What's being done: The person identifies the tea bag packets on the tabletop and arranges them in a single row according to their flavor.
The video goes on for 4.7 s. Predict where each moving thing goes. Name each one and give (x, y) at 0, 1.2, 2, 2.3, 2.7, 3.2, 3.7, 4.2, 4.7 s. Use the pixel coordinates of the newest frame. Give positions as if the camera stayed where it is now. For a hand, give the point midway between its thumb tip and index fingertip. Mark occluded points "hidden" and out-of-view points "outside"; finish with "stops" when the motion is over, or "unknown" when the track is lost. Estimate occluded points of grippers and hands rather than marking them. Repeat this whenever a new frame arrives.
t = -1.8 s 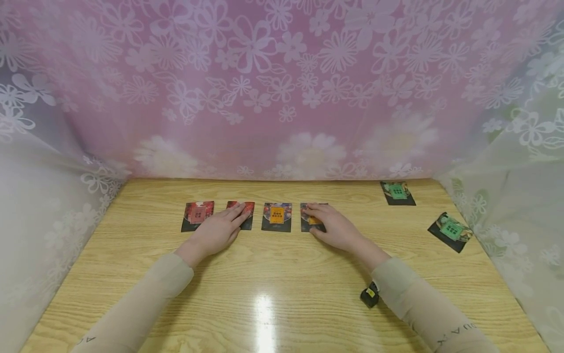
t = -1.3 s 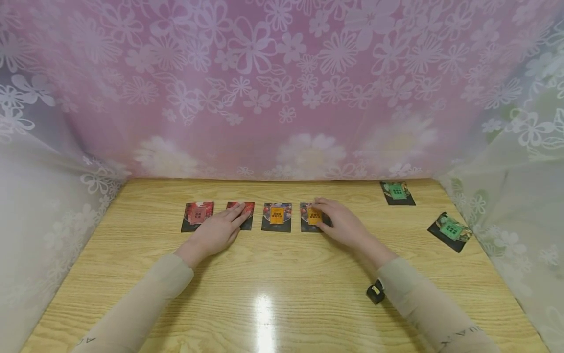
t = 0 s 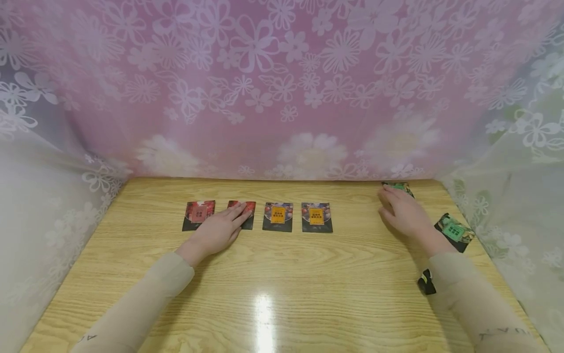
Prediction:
green and black tea bag packet: (399, 194) (396, 195) (383, 203) (375, 206) (367, 211) (357, 215) (355, 218) stops
right hand: (384, 199) (395, 199) (381, 207) (374, 211) (367, 215) (358, 219) (354, 220) stops

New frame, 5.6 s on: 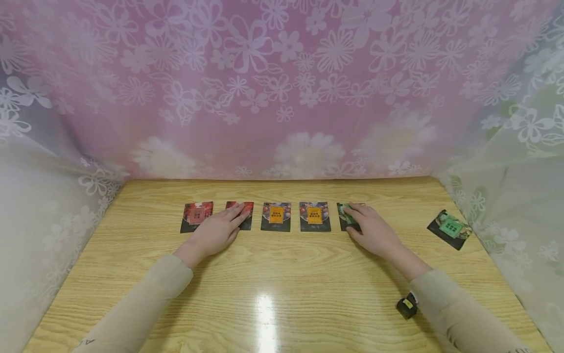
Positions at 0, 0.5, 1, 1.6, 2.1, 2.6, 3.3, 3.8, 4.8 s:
green and black tea bag packet: (449, 228) (449, 228) (449, 228) (450, 228) (449, 229) (446, 227) (428, 223) (411, 219) (393, 217)
right hand: (351, 217) (367, 211) (406, 211) (442, 215) (451, 225) (448, 224) (428, 222) (409, 220) (389, 219)

